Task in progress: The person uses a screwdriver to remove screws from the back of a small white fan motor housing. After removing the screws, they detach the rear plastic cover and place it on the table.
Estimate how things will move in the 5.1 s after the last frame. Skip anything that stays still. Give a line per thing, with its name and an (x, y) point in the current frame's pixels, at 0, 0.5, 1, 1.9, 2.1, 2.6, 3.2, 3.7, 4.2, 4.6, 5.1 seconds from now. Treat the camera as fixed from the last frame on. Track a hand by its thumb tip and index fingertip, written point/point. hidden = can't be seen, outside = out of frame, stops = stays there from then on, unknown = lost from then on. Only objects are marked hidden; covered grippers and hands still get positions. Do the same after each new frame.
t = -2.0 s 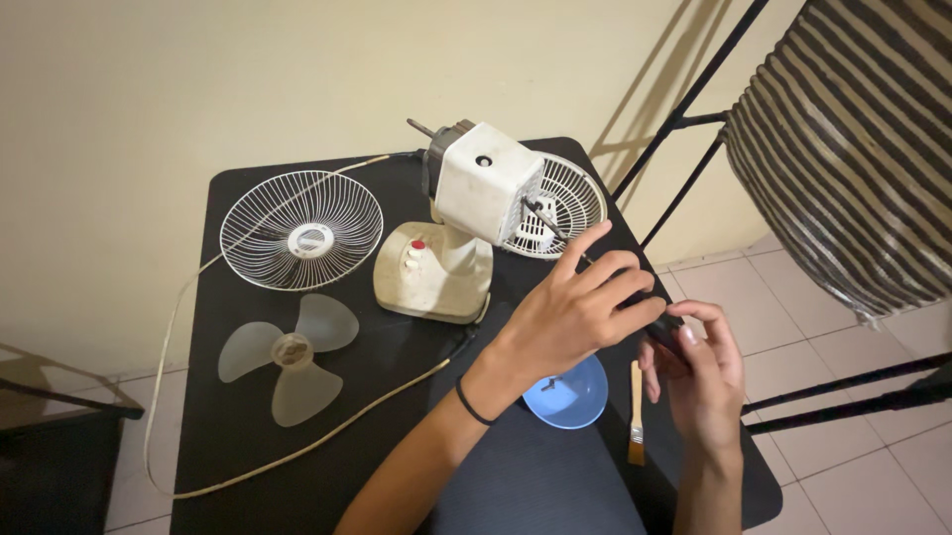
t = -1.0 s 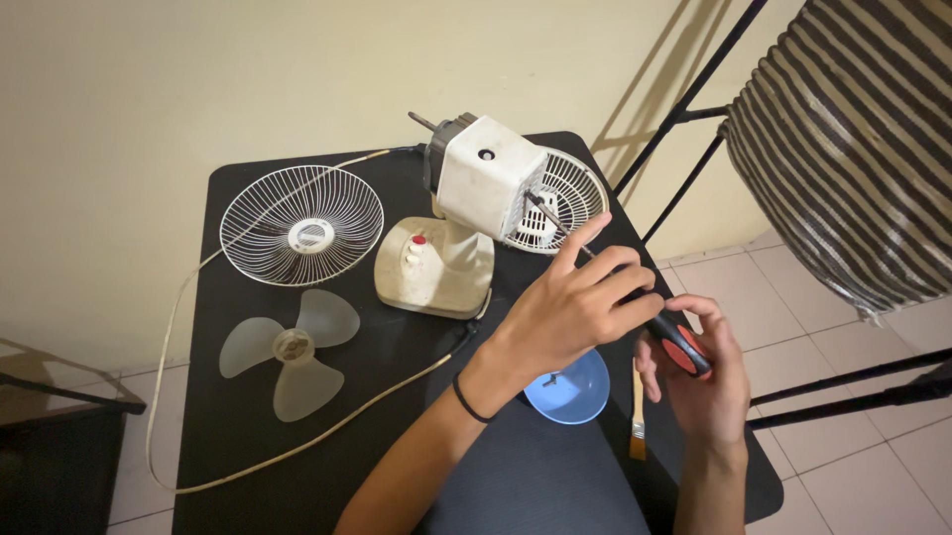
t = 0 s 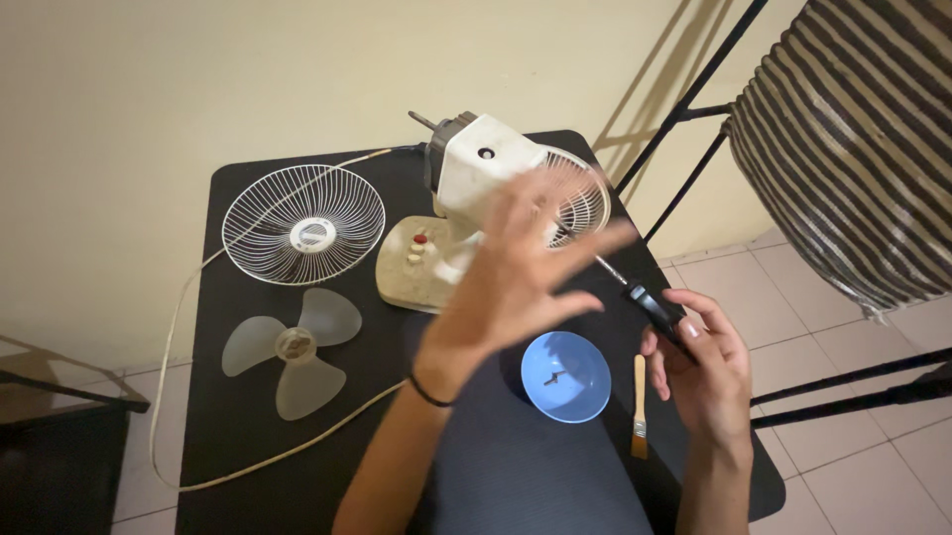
black and red screwdriver: (622, 281) (619, 280) (610, 280) (605, 281) (606, 281) (606, 282) (612, 278) (611, 271) (598, 270) (614, 268) (609, 287)
left hand: (595, 308)/(622, 230) (509, 246)/(517, 154) (487, 230)/(515, 156) (485, 227)/(514, 158) (484, 228)/(513, 160) (486, 227)/(515, 157) (489, 229)/(515, 157) (487, 231)/(513, 159) (478, 230)/(508, 158) (487, 228)/(509, 165) (488, 234)/(507, 170)
right hand: (691, 322)/(666, 294) (641, 340)/(650, 291) (701, 305)/(628, 343) (694, 303)/(625, 346) (671, 313)/(632, 341) (694, 306)/(620, 320) (649, 327)/(647, 324) (674, 320)/(662, 303) (671, 297)/(637, 304) (648, 311)/(656, 291) (651, 335)/(657, 310)

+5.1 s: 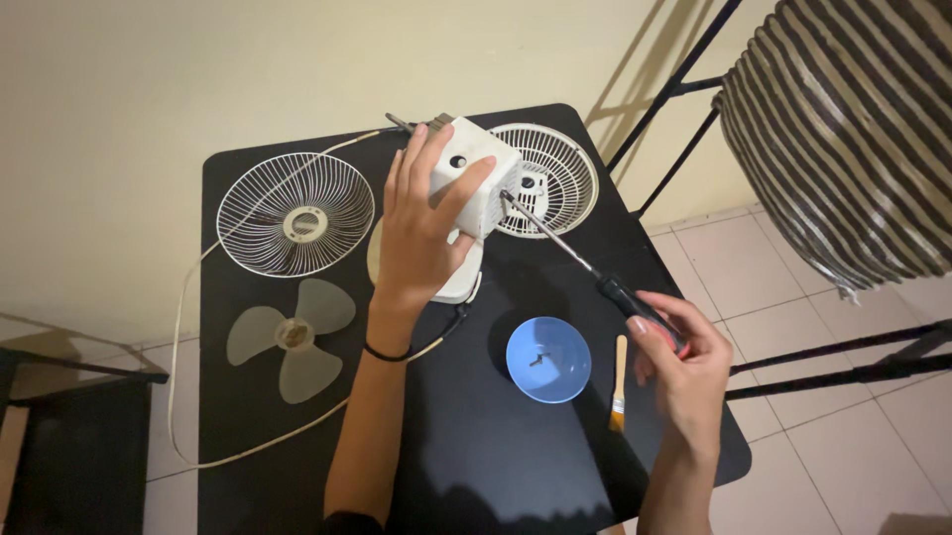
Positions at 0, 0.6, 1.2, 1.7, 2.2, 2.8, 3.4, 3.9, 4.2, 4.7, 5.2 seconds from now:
black and red screwdriver: (595, 273) (591, 280) (590, 283) (597, 279) (594, 279) (594, 275) (598, 273) (603, 273) (594, 266) (593, 254) (605, 260)
right hand: (634, 321)/(642, 296) (626, 327)/(622, 309) (628, 330)/(624, 312) (624, 324)/(634, 300) (643, 309)/(634, 333) (685, 301)/(643, 292) (628, 322)/(636, 294) (636, 323)/(655, 287) (692, 303)/(646, 290) (646, 309)/(651, 279) (662, 304)/(670, 276)

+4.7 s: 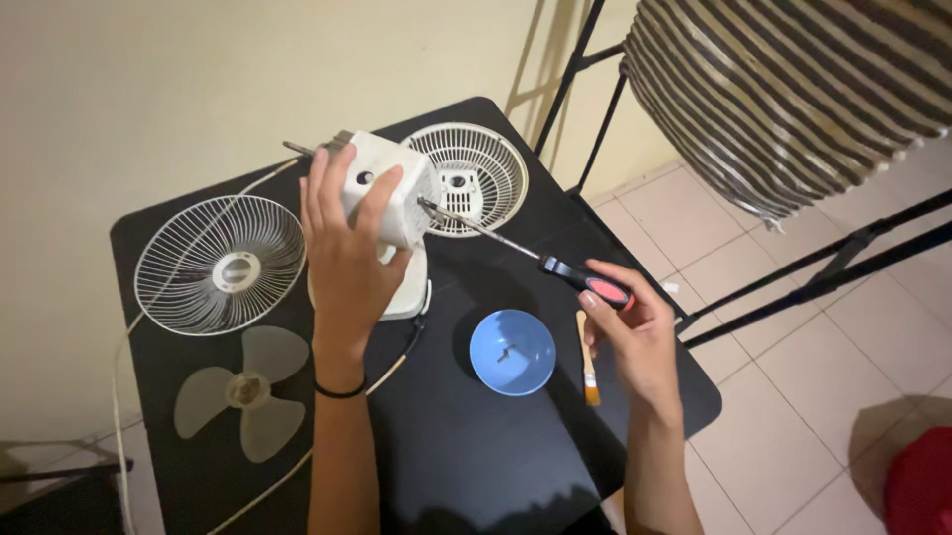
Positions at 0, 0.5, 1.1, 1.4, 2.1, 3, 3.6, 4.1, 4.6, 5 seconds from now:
black and red screwdriver: (528, 253) (541, 257) (542, 267) (537, 264) (540, 271) (536, 269) (538, 271) (532, 273) (546, 265) (539, 266)
left hand: (407, 242)/(394, 173) (413, 242)/(398, 170) (412, 243)/(404, 180) (409, 243)/(399, 177) (424, 249)/(402, 180) stops
right hand: (586, 297)/(588, 267) (601, 290)/(605, 261) (607, 305)/(611, 276) (581, 310)/(588, 282) (599, 312)/(612, 271) (597, 307)/(598, 278) (593, 305)/(603, 273) (625, 291)/(584, 287) (595, 303)/(601, 275) (615, 294)/(609, 274)

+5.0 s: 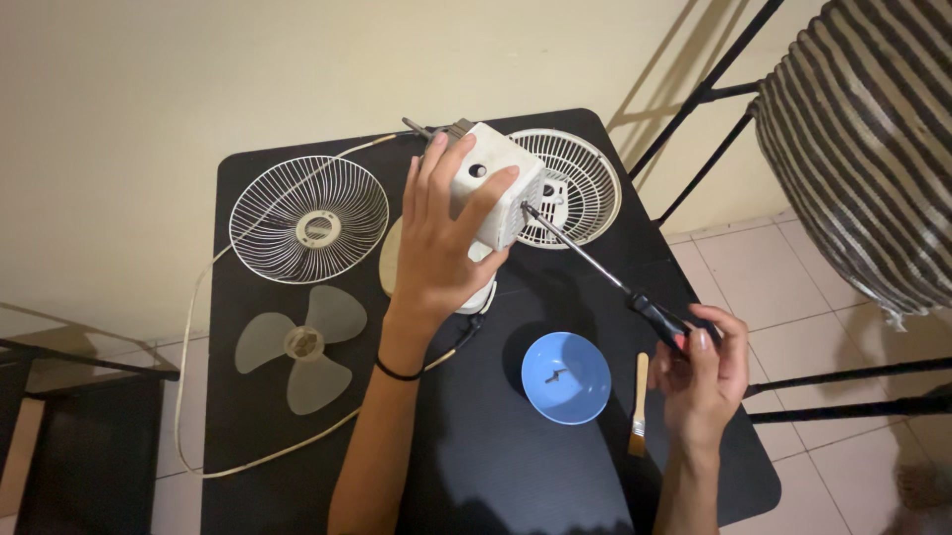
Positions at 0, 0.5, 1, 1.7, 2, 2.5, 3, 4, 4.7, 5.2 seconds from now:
right hand: (698, 331)/(694, 309) (724, 334)/(662, 317) (678, 338)/(702, 314) (695, 335)/(684, 315) (664, 344)/(694, 311) (662, 339)/(677, 311) (695, 331)/(659, 312) (654, 344)/(668, 315) (672, 347)/(685, 319) (697, 336)/(666, 316)

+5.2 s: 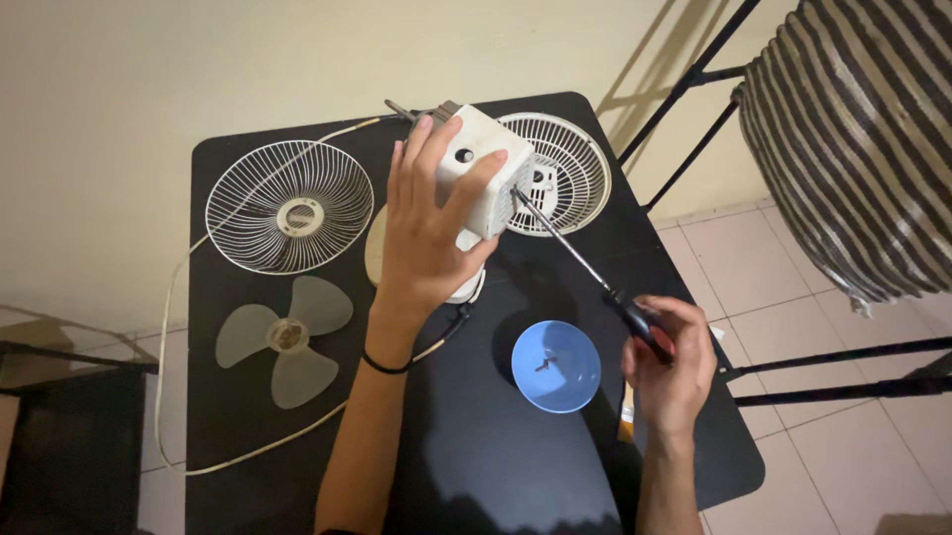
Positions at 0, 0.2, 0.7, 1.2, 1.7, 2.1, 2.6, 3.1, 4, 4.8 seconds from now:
left hand: (498, 239)/(501, 159) (498, 237)/(501, 161) (495, 234)/(501, 160) (494, 235)/(500, 158) (493, 234)/(500, 158) (495, 237)/(502, 161) (501, 237)/(502, 160) (532, 257)/(547, 191) (538, 268)/(561, 198) (489, 235)/(510, 171)
right hand: (687, 327)/(656, 308) (650, 319)/(654, 302) (618, 329)/(631, 309) (625, 328)/(636, 314) (626, 327)/(638, 312) (633, 324)/(651, 308) (640, 323)/(658, 309) (630, 328)/(661, 318) (660, 331)/(660, 310) (661, 333)/(658, 314)

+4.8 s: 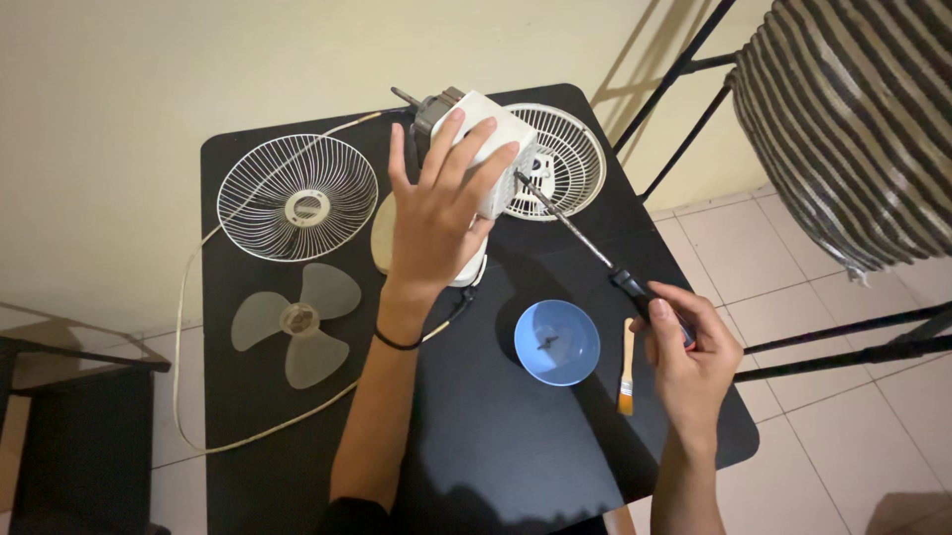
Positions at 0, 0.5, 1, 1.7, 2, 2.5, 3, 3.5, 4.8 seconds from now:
black and red screwdriver: (607, 263) (614, 264) (620, 269) (628, 278) (645, 303) (658, 348) (649, 386) (656, 386) (677, 341)
small metal screw: (518, 174) (520, 173) (525, 174) (524, 178) (546, 207) (556, 268) (550, 329) (556, 334) hidden
left hand: (491, 214)/(512, 147) (495, 214)/(516, 148) (496, 207)/(521, 148) (500, 215)/(516, 147) (504, 221)/(514, 149) (495, 216)/(512, 149) (496, 211)/(516, 149) (570, 340)/(596, 305) (558, 355)/(572, 332)
right hand: (657, 303)/(653, 285) (667, 305)/(662, 290) (675, 310)/(669, 295) (684, 317)/(677, 302) (703, 341)/(696, 328) (717, 380)/(712, 369) (705, 406)/(701, 397) (708, 398)/(703, 394) (724, 363)/(716, 357)

